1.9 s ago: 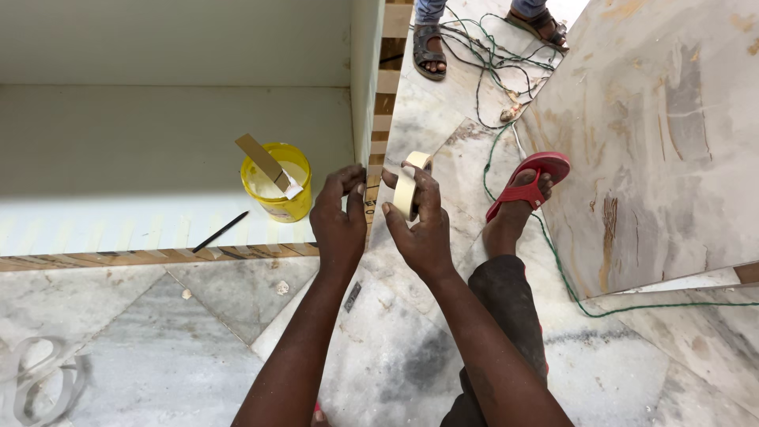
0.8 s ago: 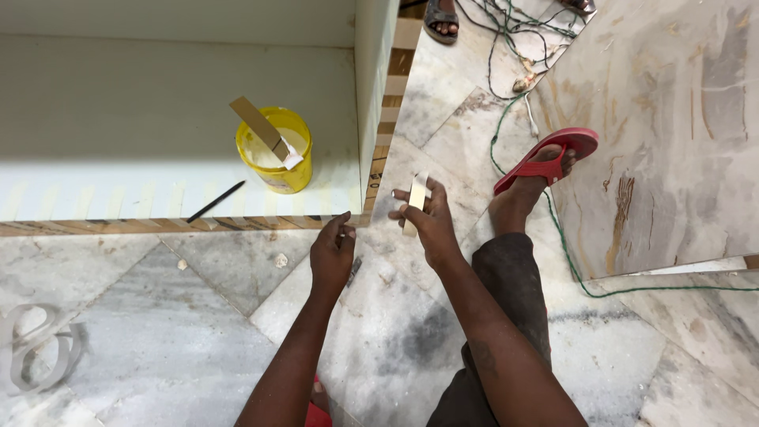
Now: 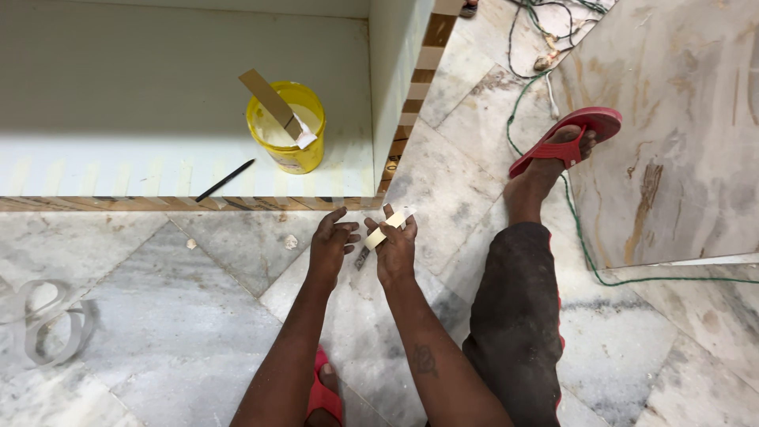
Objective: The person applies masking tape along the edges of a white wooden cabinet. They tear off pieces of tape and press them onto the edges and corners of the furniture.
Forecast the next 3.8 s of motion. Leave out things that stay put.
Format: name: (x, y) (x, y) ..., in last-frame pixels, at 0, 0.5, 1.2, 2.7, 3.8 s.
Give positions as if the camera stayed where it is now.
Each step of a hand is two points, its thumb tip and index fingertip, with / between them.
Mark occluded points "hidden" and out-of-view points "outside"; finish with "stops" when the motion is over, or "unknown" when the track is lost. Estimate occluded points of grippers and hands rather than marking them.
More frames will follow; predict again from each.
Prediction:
cream masking tape roll: (388, 228) (377, 222) (372, 220) (368, 214) (380, 219)
left hand: (346, 229)/(345, 210) (338, 228)/(338, 213) (331, 230)/(333, 215) (326, 233)/(329, 220) (322, 234)/(325, 222)
right hand: (384, 227)/(406, 211) (380, 217)/(401, 210) (377, 212)/(400, 209) (359, 210)/(392, 203) (372, 215)/(405, 210)

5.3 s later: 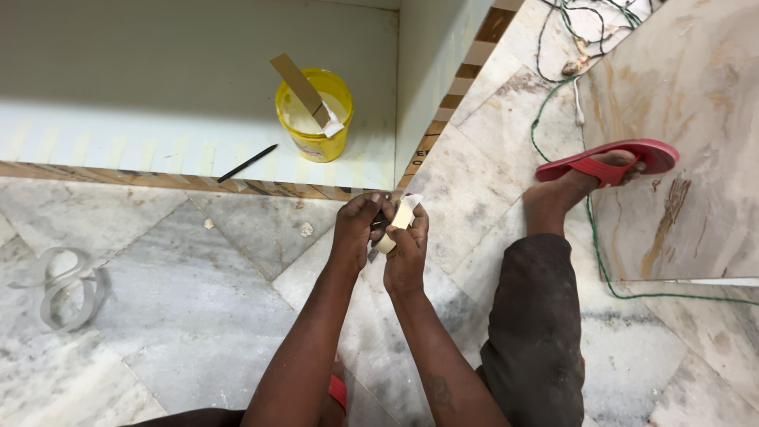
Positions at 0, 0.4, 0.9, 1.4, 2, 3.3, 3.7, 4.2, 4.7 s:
cream masking tape roll: (397, 225) (393, 225) (423, 235) (439, 310) (471, 384) (453, 390) (460, 396) outside outside
left hand: (378, 195)/(387, 201) (368, 182)/(374, 201) (391, 211)/(398, 212) (397, 262)/(402, 293) (415, 299)/(406, 332) (451, 332)/(446, 356) (449, 328)/(448, 355) (445, 373)/(477, 375) (474, 377)/(474, 374)
right hand: (391, 228)/(406, 199) (386, 234)/(402, 199) (432, 231)/(442, 202) (431, 303)/(452, 272) (450, 380)/(495, 341) (423, 401)/(476, 370) (422, 410)/(475, 371) outside/(536, 406) outside/(531, 426)

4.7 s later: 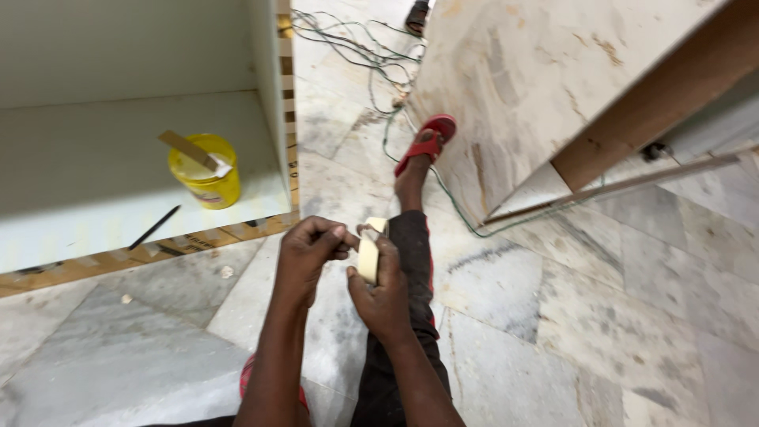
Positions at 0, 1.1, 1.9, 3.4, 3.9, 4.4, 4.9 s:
cream masking tape roll: (370, 250) (377, 253) (374, 249) (360, 252) (365, 250) (373, 251) (389, 236)
left hand: (339, 228)/(342, 230) (338, 220)/(340, 244) (339, 227)/(349, 234) (316, 213)/(330, 237) (342, 221)/(342, 236) (351, 232)/(337, 243) (364, 244)/(373, 230)
right hand: (352, 268)/(373, 233) (372, 260)/(387, 223) (351, 271)/(376, 232) (337, 278)/(350, 243) (342, 275)/(357, 236) (351, 274)/(363, 230) (369, 235)/(400, 214)

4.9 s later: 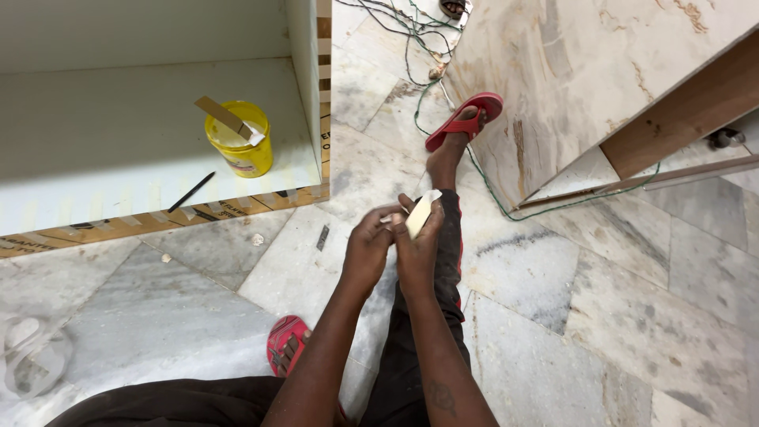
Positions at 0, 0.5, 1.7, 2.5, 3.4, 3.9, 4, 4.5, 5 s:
cream masking tape roll: (419, 216) (434, 212) (342, 193) (358, 108) (356, 104) (352, 90) (350, 83) (350, 83) hidden
left hand: (393, 223)/(403, 209) (434, 272)/(410, 232) (333, 187)/(324, 190) (293, 134)/(296, 135) (290, 130)/(295, 131) (302, 116)/(303, 123) (305, 112)/(306, 120) (309, 106)/(304, 107) (325, 120)/(306, 111)
right hand: (399, 214)/(433, 194) (421, 205)/(439, 204) (334, 200)/(333, 174) (338, 125)/(338, 118) (339, 123)/(340, 117) (330, 109)/(334, 103) (329, 104)/(331, 97) (330, 100)/(327, 95) (329, 99)/(325, 94)

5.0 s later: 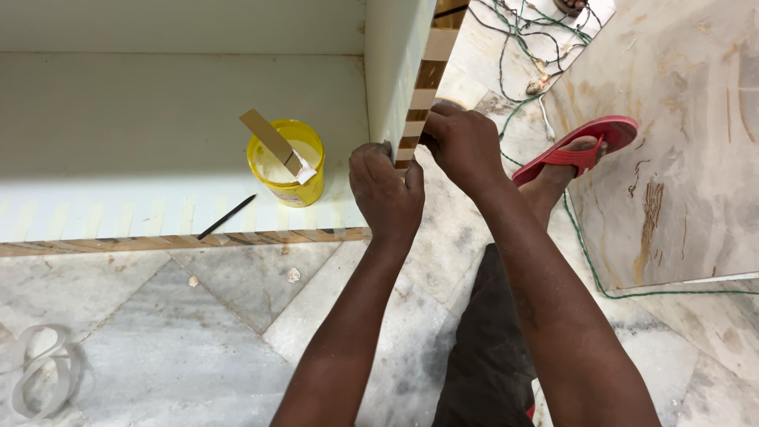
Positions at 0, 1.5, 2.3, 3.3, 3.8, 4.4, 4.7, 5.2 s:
cream masking tape roll: hidden (418, 234) (459, 178) (453, 126) (454, 127) (456, 129) (423, 168) (425, 174)
left hand: (411, 160)/(389, 150) (412, 234)/(402, 219) (380, 192)/(379, 191) (390, 164)/(386, 163) (408, 181)/(376, 158) (409, 166)/(387, 158) (404, 195)/(386, 164) (363, 173)/(367, 160)
right hand: (421, 130)/(418, 122) (406, 238)/(409, 209) (421, 196)/(427, 186) (417, 154)/(428, 151) (415, 149)/(417, 147) (453, 90)/(450, 100) (408, 167)/(422, 144) (427, 153)/(426, 153)

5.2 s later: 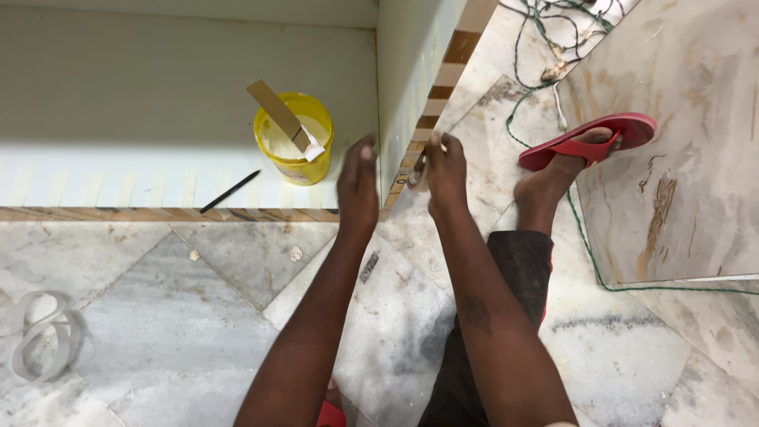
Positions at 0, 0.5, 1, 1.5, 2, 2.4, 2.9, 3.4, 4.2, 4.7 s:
cream masking tape roll: (429, 158) (417, 212) (423, 209) (442, 173) (441, 168) (445, 157) (446, 125) (438, 131) (428, 139) (409, 149)
left hand: (368, 154)/(371, 140) (394, 219)/(387, 220) (397, 216)/(391, 211) (382, 187)/(375, 185) (371, 179)/(365, 178) (369, 168)/(364, 167) (389, 147)/(385, 135) (371, 129)/(368, 111) (410, 160)/(385, 154) (370, 155)/(378, 128)
right hand: (432, 136)/(431, 136) (400, 234)/(394, 210) (400, 233)/(400, 190) (411, 191)/(411, 175) (410, 183)/(414, 175) (414, 174)/(420, 169) (416, 156)/(417, 155) (413, 144)/(415, 141) (440, 117)/(437, 117) (397, 141)/(401, 136)

